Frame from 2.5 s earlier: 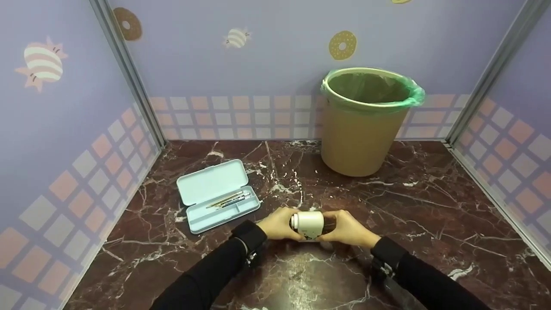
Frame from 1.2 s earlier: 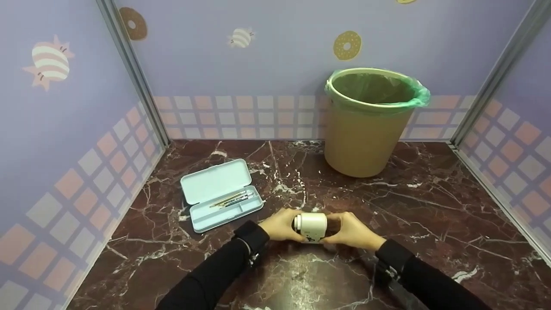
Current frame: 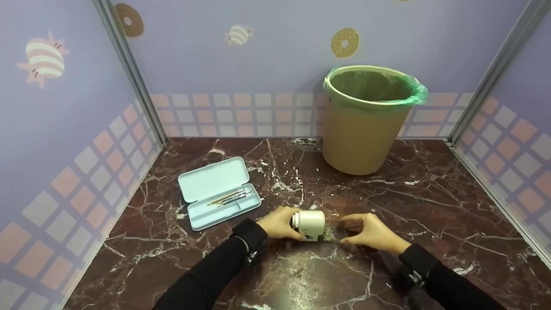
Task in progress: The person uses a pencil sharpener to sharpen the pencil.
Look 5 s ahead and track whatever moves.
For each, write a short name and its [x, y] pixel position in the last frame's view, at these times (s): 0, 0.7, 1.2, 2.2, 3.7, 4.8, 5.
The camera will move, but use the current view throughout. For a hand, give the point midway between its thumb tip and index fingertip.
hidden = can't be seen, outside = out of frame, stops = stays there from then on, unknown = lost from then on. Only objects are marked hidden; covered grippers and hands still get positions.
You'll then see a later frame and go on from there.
clear plastic shavings drawer: [335, 231] [351, 224] [382, 159] [400, 81] [370, 86] [391, 80] [397, 79]
right hand: [337, 228] [353, 216] [383, 158] [400, 79] [367, 84] [395, 80] [396, 81]

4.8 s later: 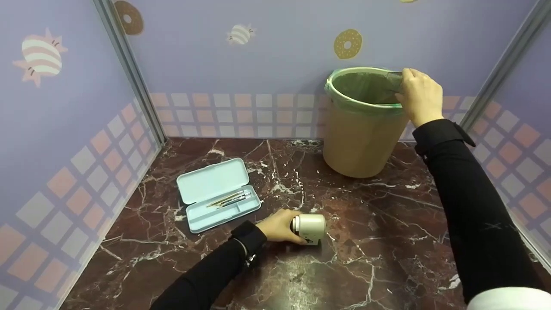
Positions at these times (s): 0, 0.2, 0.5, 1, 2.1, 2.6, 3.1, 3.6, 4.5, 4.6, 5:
clear plastic shavings drawer: [394, 83] [401, 82] [402, 86] [402, 99] [344, 226] [334, 234] [331, 235] [325, 236] hidden hidden hidden
right hand: [398, 83] [399, 84] [402, 85] [404, 102] [346, 218] [335, 229] [329, 228] [320, 230] [313, 230] stops

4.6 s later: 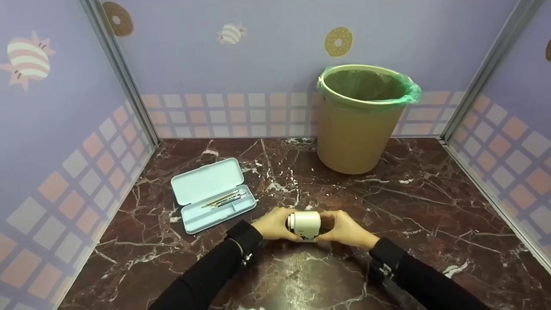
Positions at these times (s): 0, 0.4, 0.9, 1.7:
white pencil sharpener: [306, 225] [306, 225] [322, 218] hidden
left hand: [298, 228] [298, 228] [298, 211] unknown
right hand: [308, 227] [308, 227] [327, 218] unknown

